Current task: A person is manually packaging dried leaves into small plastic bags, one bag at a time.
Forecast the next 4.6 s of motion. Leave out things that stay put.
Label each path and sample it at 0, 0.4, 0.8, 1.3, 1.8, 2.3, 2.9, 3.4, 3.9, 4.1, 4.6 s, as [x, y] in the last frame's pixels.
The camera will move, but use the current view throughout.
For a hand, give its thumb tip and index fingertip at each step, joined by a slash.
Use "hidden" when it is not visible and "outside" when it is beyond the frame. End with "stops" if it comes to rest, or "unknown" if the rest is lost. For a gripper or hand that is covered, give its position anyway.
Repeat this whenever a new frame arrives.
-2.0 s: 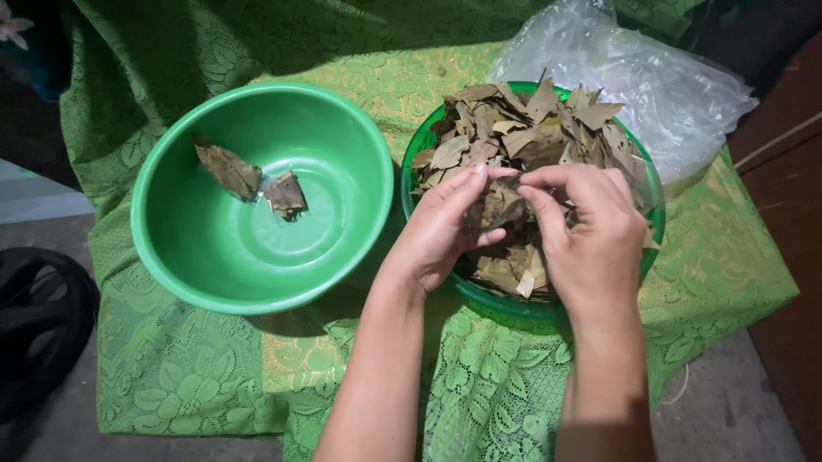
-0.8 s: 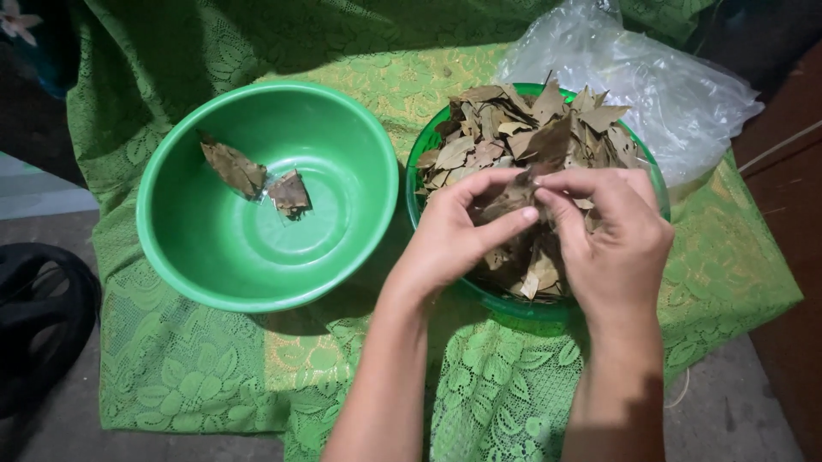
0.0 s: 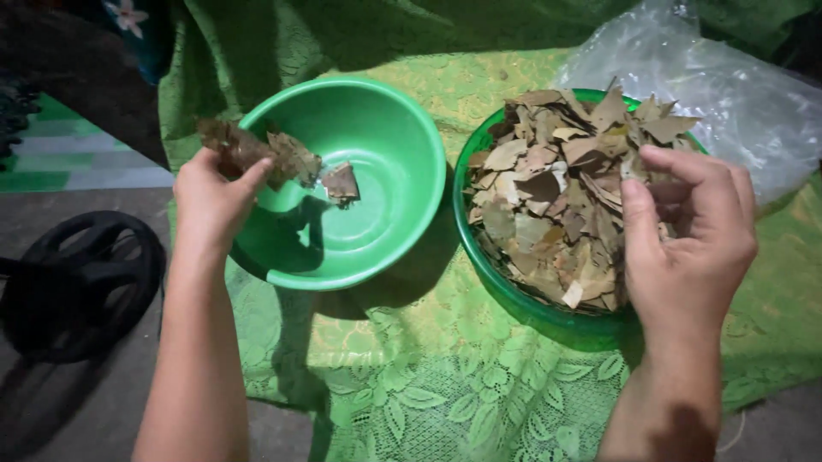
small filled leaf packet: [236, 146] [284, 176] [340, 146] stops
light green plastic basin: [331, 182] [331, 182] [331, 182] [369, 124] [363, 133] stops
small clear plastic bag: hidden hidden hidden hidden hidden hidden hidden hidden [732, 209] [630, 187] [622, 209]
left hand: [272, 161]/[253, 163] [295, 183]/[263, 177] [231, 187]/[183, 171] [271, 129]/[260, 92] [278, 101]/[233, 54] [580, 144]/[564, 98] [585, 208]/[573, 168] [585, 191]/[568, 153] [610, 172]/[597, 136] [616, 175]/[614, 159] [619, 200]/[609, 198]
right hand: [635, 180]/[651, 155] [628, 189]/[637, 167] [636, 189]/[644, 167] [644, 189]/[652, 167] [630, 198]/[637, 170] [697, 205]/[702, 187] [771, 183]/[808, 163] [755, 247]/[769, 207] [739, 197]/[757, 154] [622, 206]/[649, 171] [645, 198]/[647, 198]

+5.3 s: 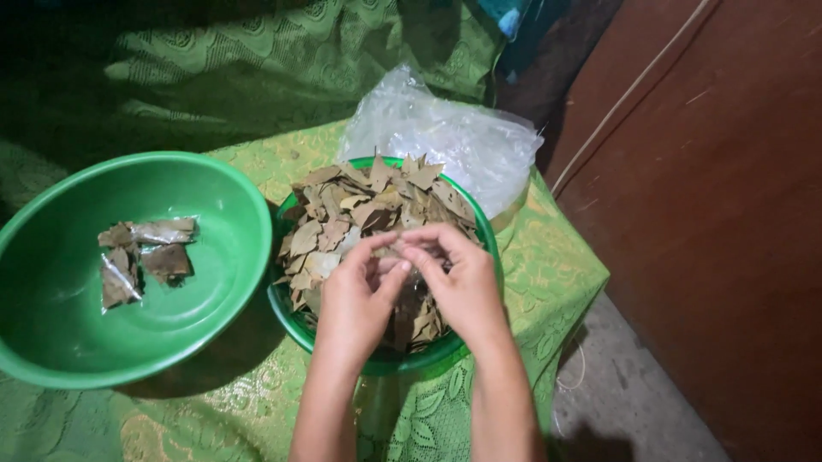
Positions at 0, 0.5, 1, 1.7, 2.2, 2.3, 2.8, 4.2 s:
small clear plastic bag: [398, 258] [398, 252] [404, 246] [365, 233] [333, 228] [345, 231] [346, 234] [321, 235]
left hand: [408, 270]/[399, 237] [404, 260]/[390, 230] [411, 257]/[389, 218] [350, 239]/[332, 208] [328, 236]/[299, 207] [336, 237]/[297, 205] [344, 235]/[321, 210] [313, 233]/[276, 211]
right hand: [408, 251]/[403, 235] [416, 243]/[413, 234] [418, 240]/[417, 229] [448, 230]/[446, 223] [407, 244]/[412, 205] [408, 238]/[407, 213] [431, 247]/[430, 225] [414, 252]/[412, 233]

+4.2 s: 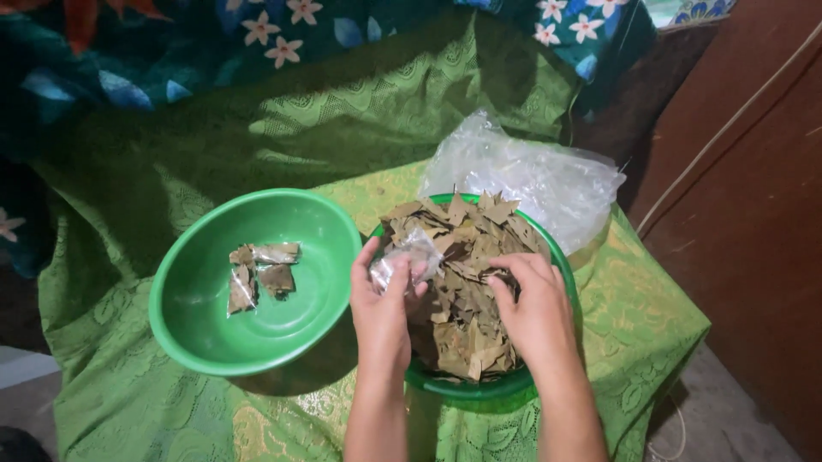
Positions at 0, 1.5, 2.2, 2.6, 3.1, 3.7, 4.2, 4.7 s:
small clear plastic bag: [407, 262] [432, 267] [430, 270] [428, 271] [440, 271] stops
tan dried leaf piece: hidden hidden [486, 261] [494, 266] [515, 269] [482, 262] stops
left hand: [401, 259]/[370, 240] [422, 266]/[396, 239] [421, 266]/[392, 239] [419, 266]/[395, 239] [430, 271]/[402, 240] [430, 272]/[396, 239] stops
right hand: [490, 283]/[488, 265] [487, 264]/[487, 244] [503, 260]/[496, 243] [519, 262]/[508, 253] [500, 270]/[505, 259] [495, 278]/[489, 257] [494, 272]/[491, 254] [502, 276]/[490, 260]

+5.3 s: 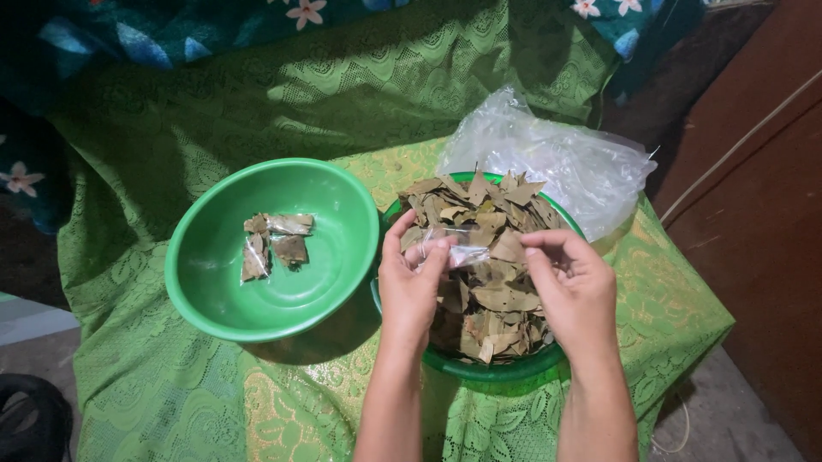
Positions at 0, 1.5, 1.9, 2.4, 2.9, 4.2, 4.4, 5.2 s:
small clear plastic bag: [456, 248] [462, 247] [470, 256] [467, 251] [479, 254] [435, 238] [437, 238] [467, 254]
tan dried leaf piece: [509, 246] [498, 255] [495, 257] [503, 258] [489, 262] hidden hidden hidden
left hand: [444, 245]/[411, 213] [447, 244]/[414, 212] [453, 248]/[421, 212] [448, 244]/[414, 208] [473, 255]/[439, 212] [431, 239]/[399, 214] [434, 239]/[402, 214] [467, 257]/[438, 223]
right hand: [534, 259]/[521, 245] [521, 266]/[511, 249] [520, 264]/[509, 248] [525, 265]/[515, 250] [510, 263]/[516, 240] [535, 260]/[539, 241] [516, 277]/[516, 248] [531, 260]/[524, 229]

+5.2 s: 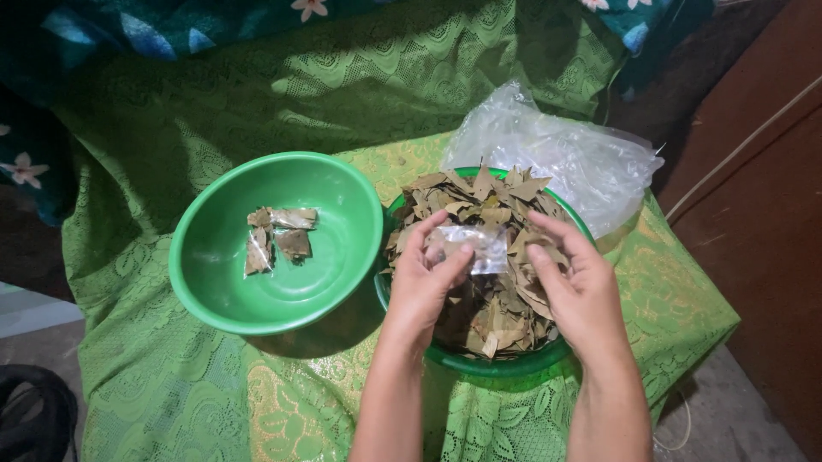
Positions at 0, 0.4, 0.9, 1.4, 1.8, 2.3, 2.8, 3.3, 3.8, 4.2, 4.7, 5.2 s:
small clear plastic bag: [473, 249] [478, 253] [485, 259] [487, 257] [488, 258] [493, 263] [495, 264] [484, 257] [484, 261] [430, 235] [447, 240] [469, 245]
olive dried leaf: [525, 244] [522, 252] [508, 260] [497, 258] hidden hidden hidden hidden hidden hidden hidden hidden
left hand: [473, 252]/[443, 218] [478, 256]/[449, 216] [488, 263]/[464, 217] [492, 265]/[468, 216] [490, 269]/[468, 221] [492, 259]/[489, 232] [479, 246]/[496, 238] [481, 244]/[489, 237] [481, 244]/[488, 240] [404, 226]/[412, 218] [424, 227]/[429, 217] [441, 232]/[448, 221]
right hand: [538, 255]/[530, 224] [528, 262]/[531, 248] [519, 269]/[530, 254] [514, 261]/[527, 249] [517, 267]/[535, 242] [512, 265]/[530, 235] [516, 262]/[507, 241] [500, 264]/[530, 213] [500, 260]/[521, 216] [518, 263]/[512, 254] [472, 287]/[469, 273] [515, 254]/[526, 232]

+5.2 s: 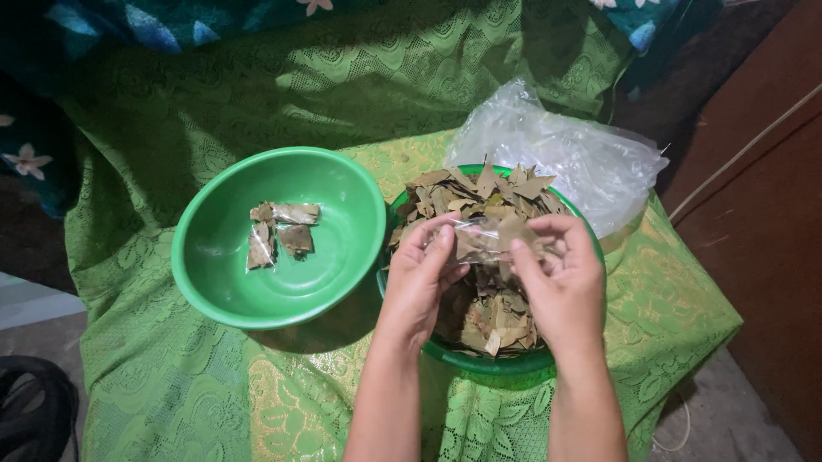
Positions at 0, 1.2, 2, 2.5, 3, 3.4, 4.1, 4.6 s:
small clear plastic bag: [473, 241] [471, 239] [478, 246] [479, 250] [494, 256] [498, 261] [497, 273] [447, 235]
broad brown dried leaf: [516, 237] [511, 241] [505, 242] [500, 250] [499, 255] hidden hidden hidden
left hand: [446, 227]/[452, 217] [444, 225]/[452, 213] [457, 229]/[467, 219] [458, 233]/[468, 221] [483, 242]/[489, 236] [500, 255]/[498, 243] [497, 256]/[496, 241] [431, 224]/[434, 212]
right hand: [520, 251]/[531, 229] [515, 252]/[530, 233] [518, 257]/[528, 242] [512, 266]/[515, 250] [518, 261]/[523, 241] [508, 259]/[520, 258] [498, 263]/[505, 250] [521, 278]/[522, 266]

